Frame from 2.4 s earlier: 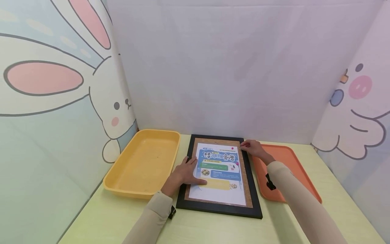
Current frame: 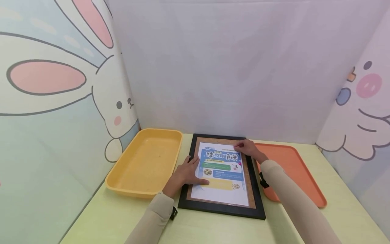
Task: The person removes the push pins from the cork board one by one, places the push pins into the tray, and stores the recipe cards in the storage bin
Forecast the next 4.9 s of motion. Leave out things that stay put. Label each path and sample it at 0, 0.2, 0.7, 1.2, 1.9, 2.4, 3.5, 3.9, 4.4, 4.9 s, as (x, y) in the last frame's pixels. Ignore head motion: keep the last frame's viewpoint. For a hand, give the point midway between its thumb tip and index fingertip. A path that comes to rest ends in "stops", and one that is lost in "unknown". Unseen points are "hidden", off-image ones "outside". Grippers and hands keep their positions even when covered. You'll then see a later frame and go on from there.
red push pin: (235, 147) (234, 147) (235, 147) (235, 147) (235, 147) (235, 147) (237, 147) (237, 146) (239, 142) (244, 142)
right hand: (236, 149) (236, 149) (236, 150) (236, 149) (237, 149) (236, 149) (238, 148) (238, 148) (240, 144) (246, 143)

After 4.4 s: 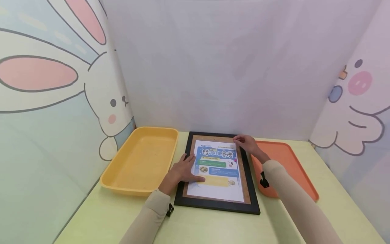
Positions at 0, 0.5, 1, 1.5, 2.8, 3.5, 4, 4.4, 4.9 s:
red push pin: (234, 140) (239, 140) (249, 143) (252, 147) stops
right hand: (235, 141) (241, 141) (251, 145) (255, 149) (255, 151) (255, 153) (252, 153) (249, 155) (246, 157)

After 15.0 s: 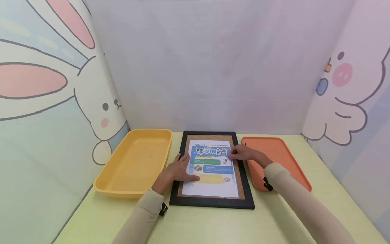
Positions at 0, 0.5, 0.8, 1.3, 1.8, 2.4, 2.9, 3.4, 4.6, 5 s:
magenta push pin: (230, 157) (229, 158) (229, 157) (229, 157) (230, 156) (228, 157) (229, 157) (229, 156) (231, 153) (235, 151)
right hand: (230, 159) (230, 160) (230, 160) (231, 159) (231, 159) (229, 159) (229, 159) (230, 158) (231, 155) (237, 153)

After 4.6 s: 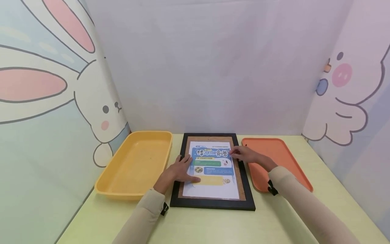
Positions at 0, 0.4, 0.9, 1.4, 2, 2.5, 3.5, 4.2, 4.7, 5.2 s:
magenta push pin: (231, 155) (235, 152) (243, 149) (248, 148) (247, 148) (247, 148) hidden hidden hidden hidden
right hand: (232, 157) (237, 154) (246, 151) (252, 150) (250, 150) (250, 150) (244, 156) (240, 162) stops

